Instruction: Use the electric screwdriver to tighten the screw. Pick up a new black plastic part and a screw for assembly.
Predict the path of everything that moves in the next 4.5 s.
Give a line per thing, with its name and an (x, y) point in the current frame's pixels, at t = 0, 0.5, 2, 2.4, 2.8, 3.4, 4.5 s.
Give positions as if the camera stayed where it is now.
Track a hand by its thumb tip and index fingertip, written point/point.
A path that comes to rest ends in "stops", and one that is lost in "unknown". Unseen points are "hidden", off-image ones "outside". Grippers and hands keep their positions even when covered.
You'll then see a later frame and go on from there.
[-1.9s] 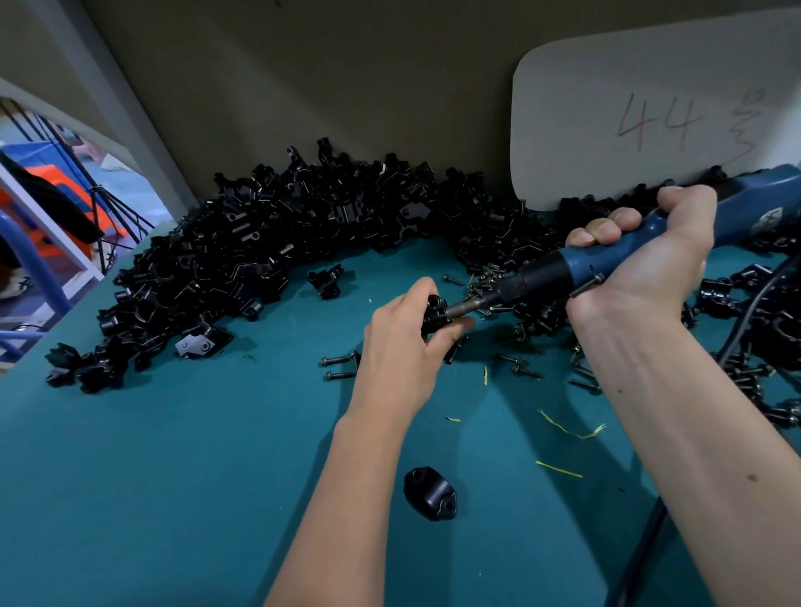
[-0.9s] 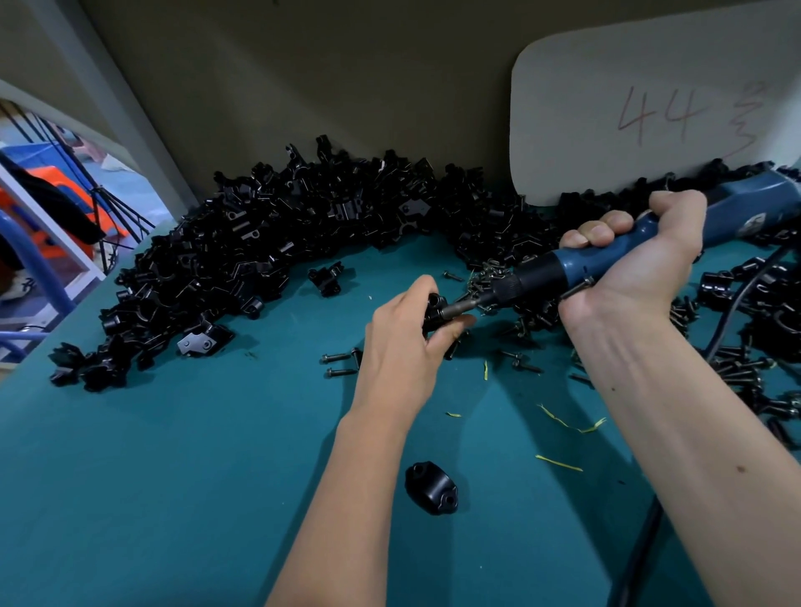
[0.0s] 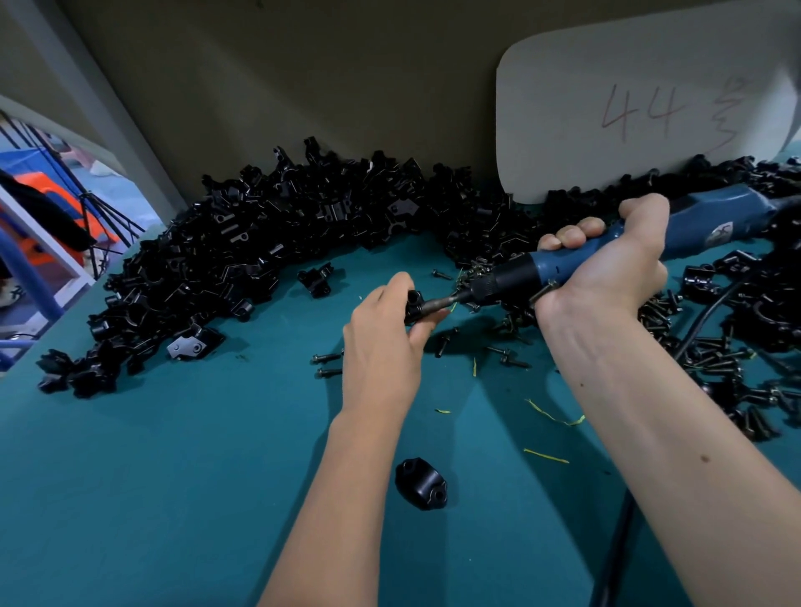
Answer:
blue electric screwdriver: (595, 255) (591, 259) hidden (470, 334) stops
assembled black plastic clamp: (413, 307) (420, 302) (478, 280) hidden hidden hidden hidden
black plastic clamp body: (317, 279) (317, 279) (317, 279) (317, 279) (317, 279) (317, 279) (382, 304)
left hand: (443, 304)/(406, 313) (455, 299)/(413, 309) (435, 220)/(471, 250) (773, 233)/(779, 268) (695, 289)/(732, 276) (594, 246)/(614, 235) (399, 305)/(371, 305)
right hand: (599, 207)/(610, 227) (612, 203)/(606, 227) (463, 228)/(462, 257) (755, 225)/(794, 253) (770, 217)/(712, 221) (632, 215)/(643, 225) (431, 225)/(411, 240)

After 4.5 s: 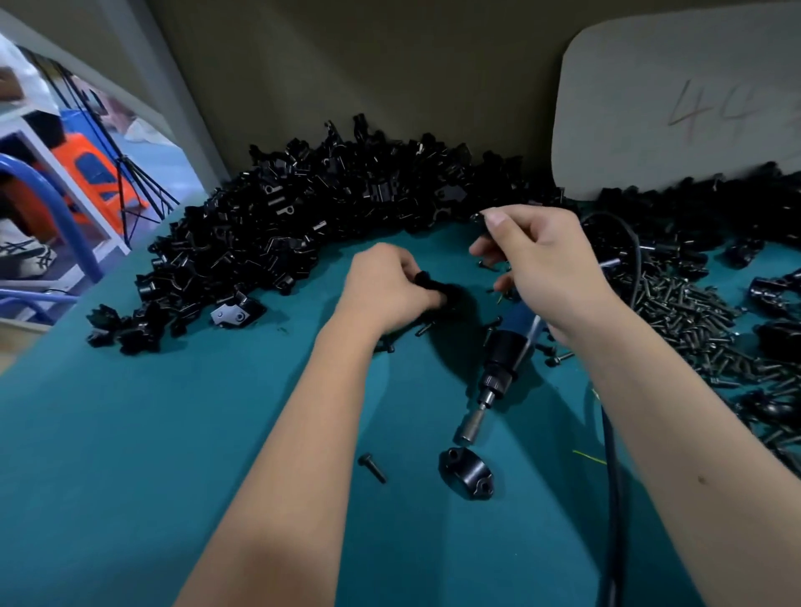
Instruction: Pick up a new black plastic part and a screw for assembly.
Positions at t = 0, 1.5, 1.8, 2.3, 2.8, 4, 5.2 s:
black plastic clamp body: (429, 289) (473, 267) (460, 271) (431, 271) (337, 261) (339, 267) (448, 288)
curved black plastic clamp cap: (481, 227) (489, 247) (475, 242) (451, 243) (349, 238) (351, 247) (475, 273)
left hand: (445, 292)/(417, 290) (486, 279)/(483, 237) (474, 254)/(469, 236) (443, 245)/(444, 239) (340, 231)/(338, 235) (342, 237)/(338, 249) (461, 268)/(459, 264)
right hand: (493, 212)/(472, 225) (496, 264)/(494, 235) (486, 251)/(483, 235) (462, 266)/(454, 226) (460, 349)/(447, 332) (383, 346)/(381, 344) (486, 242)/(499, 264)

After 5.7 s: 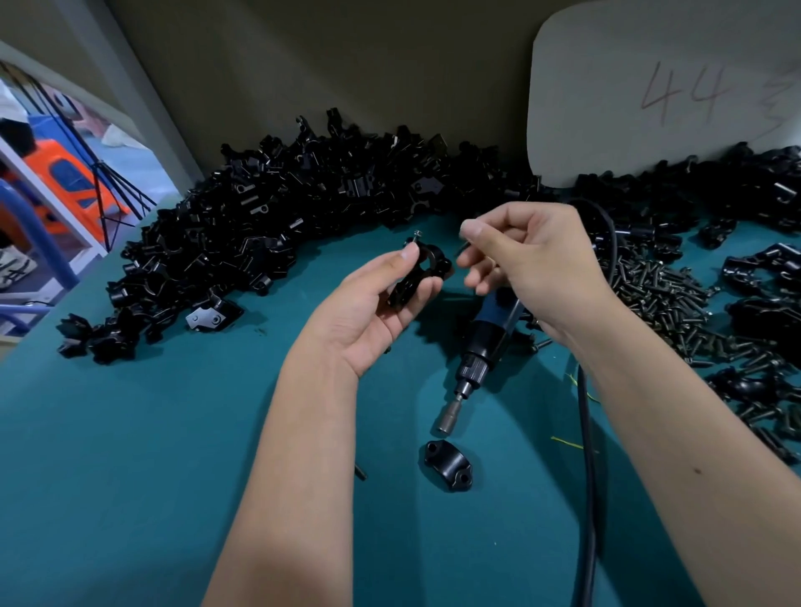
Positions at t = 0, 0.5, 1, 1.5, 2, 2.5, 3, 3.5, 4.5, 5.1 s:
black plastic clamp body: (411, 277) (419, 265) (430, 281) (430, 284) (429, 280) (422, 278) (438, 269) (450, 274) (442, 274) (423, 255)
curved black plastic clamp cap: (436, 259) (442, 258) (450, 260) (446, 265) (447, 261) (441, 258) (459, 249) (467, 255) (459, 251) (444, 231)
small dark metal screw: (417, 237) (425, 236) (430, 233) hidden hidden hidden hidden hidden hidden (418, 210)
small dark metal screw: (464, 248) (454, 254) hidden hidden hidden hidden (444, 219) (443, 228) (438, 226) hidden
left hand: (418, 251)/(426, 256) (436, 273)/(439, 259) (446, 250)/(454, 247) (439, 250)/(460, 248) (434, 242)/(467, 246) (430, 240)/(456, 244) (441, 235)/(460, 228) (456, 247)/(450, 237) (453, 247)/(433, 244) (421, 236)/(417, 237)
right hand: (467, 226)/(466, 239) (453, 237)/(456, 251) (448, 235)/(475, 246) (440, 238)/(459, 254) (448, 229)/(444, 243) (443, 237)/(440, 241) (452, 216)/(449, 219) (449, 225)/(457, 224) (442, 214)/(460, 231) (448, 212)/(453, 217)

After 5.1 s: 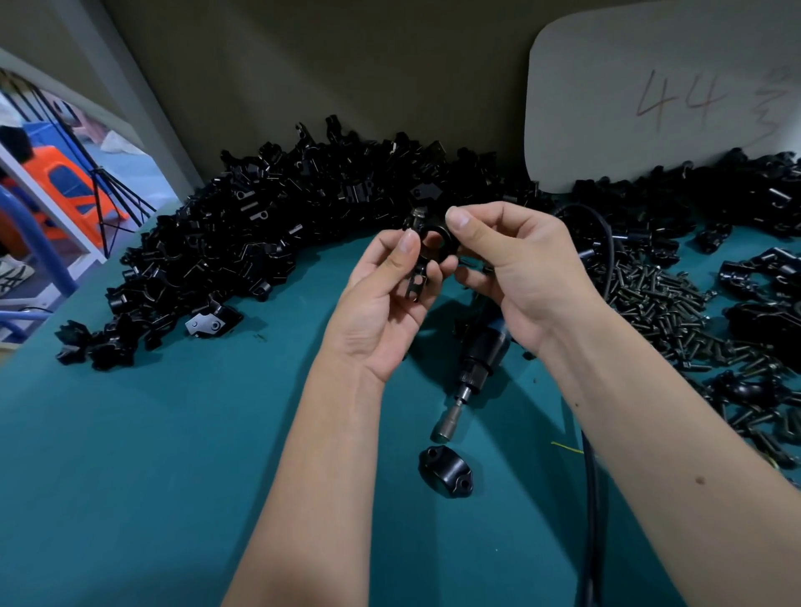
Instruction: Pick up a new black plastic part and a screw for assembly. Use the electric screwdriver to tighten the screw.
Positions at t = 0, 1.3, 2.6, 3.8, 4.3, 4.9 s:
blue electric screwdriver: (491, 333) (491, 333) (624, 215) (626, 224) (627, 222) (631, 215)
black plastic clamp body: (422, 260) (424, 278) (425, 335) (424, 330) (431, 331) (437, 330)
curved black plastic clamp cap: (443, 237) (437, 248) (441, 334) (439, 330) (446, 331) (450, 329)
small dark metal screw: (417, 217) (440, 236) (455, 330) (449, 330) (455, 330) hidden
left hand: (420, 242)/(416, 243) (428, 222)/(441, 250) (441, 314)/(428, 323) (447, 314)/(430, 329) (452, 315)/(442, 332) (457, 314)/(448, 326)
right hand: (447, 218)/(451, 223) (421, 263)/(435, 252) (595, 153)/(606, 182) (610, 181)/(627, 198) (612, 178)/(626, 196) (618, 174)/(635, 187)

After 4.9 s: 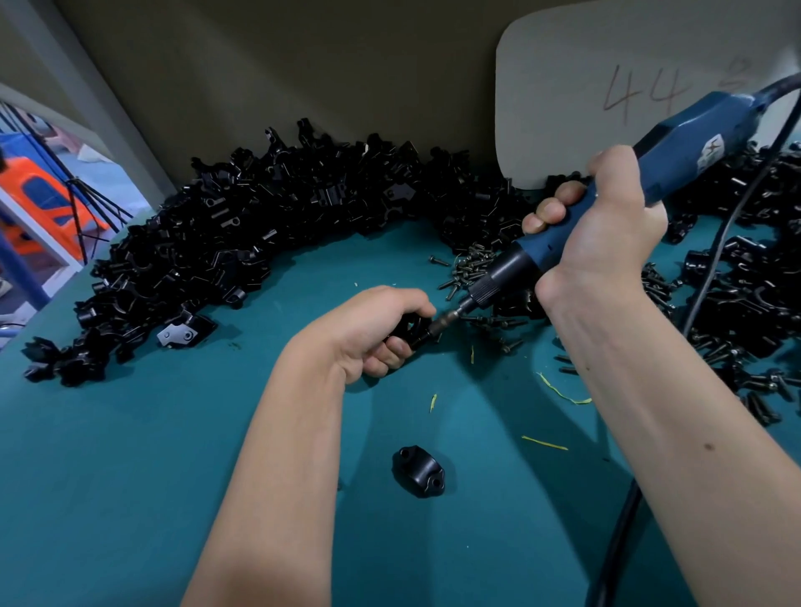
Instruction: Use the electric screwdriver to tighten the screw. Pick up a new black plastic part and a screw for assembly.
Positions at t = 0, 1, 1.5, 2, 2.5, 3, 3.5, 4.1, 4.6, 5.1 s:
blue electric screwdriver: (586, 210) (607, 222) (594, 236) (595, 234) (591, 236) (586, 238) (597, 217) (599, 224) (603, 229) (472, 275)
black plastic clamp body: (409, 330) (390, 292) (407, 303) (412, 296) (414, 298) (413, 298) (414, 298) (415, 297) (358, 273) (356, 279)
curved black plastic clamp cap: (423, 329) (402, 286) (418, 298) (421, 293) (420, 297) (419, 296) (420, 295) (420, 294) (365, 265) (370, 270)
small dark metal screw: hidden (409, 288) (425, 300) hidden hidden hidden hidden hidden hidden hidden
left hand: (430, 313)/(421, 326) (429, 293)/(400, 303) (453, 312)/(404, 315) (436, 308)/(437, 306) (435, 307)/(412, 320) (434, 306)/(411, 320) (438, 307)/(418, 320) (432, 305)/(411, 317) (393, 245)/(383, 288) (346, 264)/(357, 279)
right hand: (576, 170)/(593, 181) (639, 141)/(626, 174) (603, 176)/(606, 201) (600, 184)/(610, 201) (594, 189)/(603, 206) (591, 189)/(603, 205) (595, 167)/(611, 183) (599, 179)/(614, 194) (641, 150)/(618, 187) (452, 239)/(498, 235)

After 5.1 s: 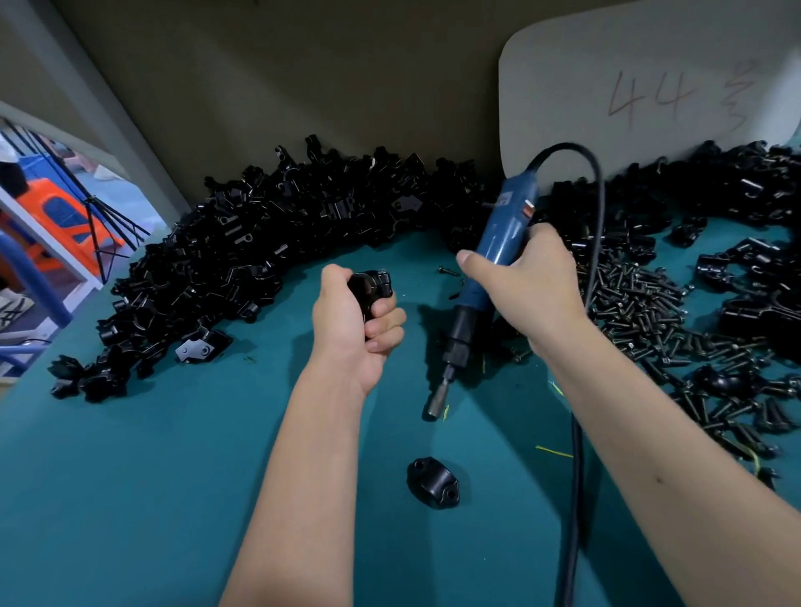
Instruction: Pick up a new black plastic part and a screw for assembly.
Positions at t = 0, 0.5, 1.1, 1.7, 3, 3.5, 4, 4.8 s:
blue electric screwdriver: (481, 285) (470, 321) stops
black plastic clamp body: (367, 292) (474, 237) hidden hidden hidden hidden hidden hidden
black plastic clamp body: hidden hidden hidden hidden (360, 279) (373, 272) (401, 271) (419, 275)
curved black plastic clamp cap: hidden hidden hidden hidden (396, 261) (458, 231) (427, 248) (445, 233)
left hand: (357, 277)/(367, 292) (448, 209)/(457, 249) outside (578, 229)/(590, 215) (363, 284)/(365, 272) (374, 274)/(384, 259) (386, 266)/(392, 270) (409, 296)/(402, 247)
right hand: (460, 250)/(505, 245) (479, 231)/(484, 235) outside (652, 254)/(626, 247) (401, 252)/(396, 236) (444, 245)/(448, 217) (431, 260)/(431, 230) (437, 250)/(435, 200)

